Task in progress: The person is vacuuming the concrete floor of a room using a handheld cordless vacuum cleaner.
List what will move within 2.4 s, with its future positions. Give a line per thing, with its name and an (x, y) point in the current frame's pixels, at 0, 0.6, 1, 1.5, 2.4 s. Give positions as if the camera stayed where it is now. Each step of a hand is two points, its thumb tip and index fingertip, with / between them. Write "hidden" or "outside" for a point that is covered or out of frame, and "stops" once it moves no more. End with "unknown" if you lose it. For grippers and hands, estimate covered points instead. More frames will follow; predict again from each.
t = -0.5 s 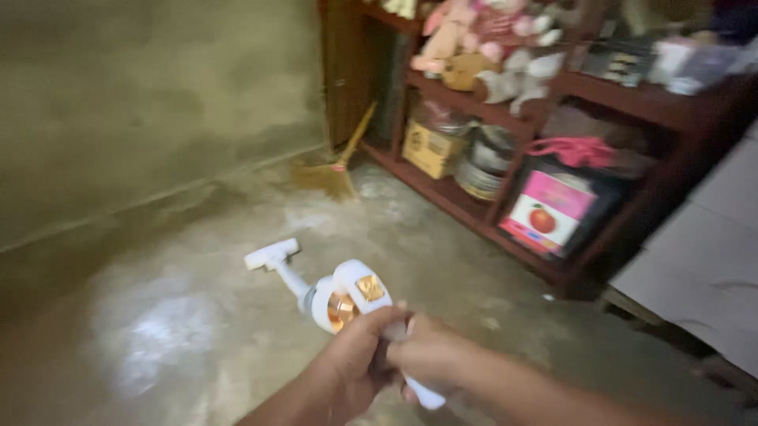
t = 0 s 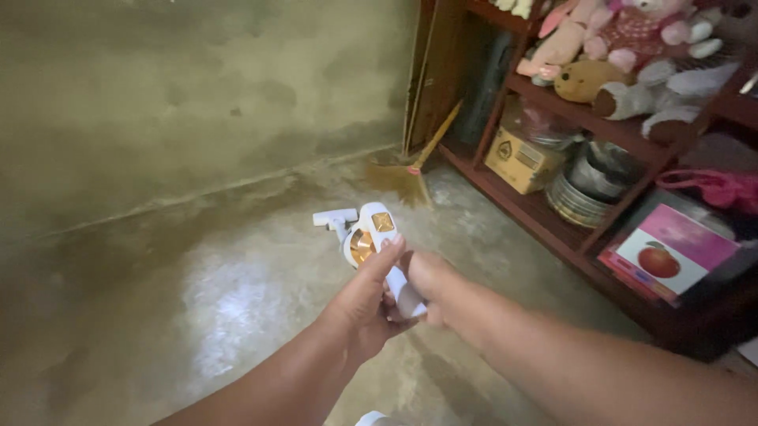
white and gold cordless vacuum cleaner: (366, 243) (422, 306) (482, 399) (405, 289) (373, 225)
left hand: (397, 238)/(405, 264) (478, 309)/(481, 330) (572, 394)/(574, 425) (458, 304)/(460, 335) (404, 240)/(412, 254)
right hand: (386, 249)/(376, 268) (462, 318)/(446, 354) outside (451, 311)/(433, 337) (397, 229)/(385, 258)

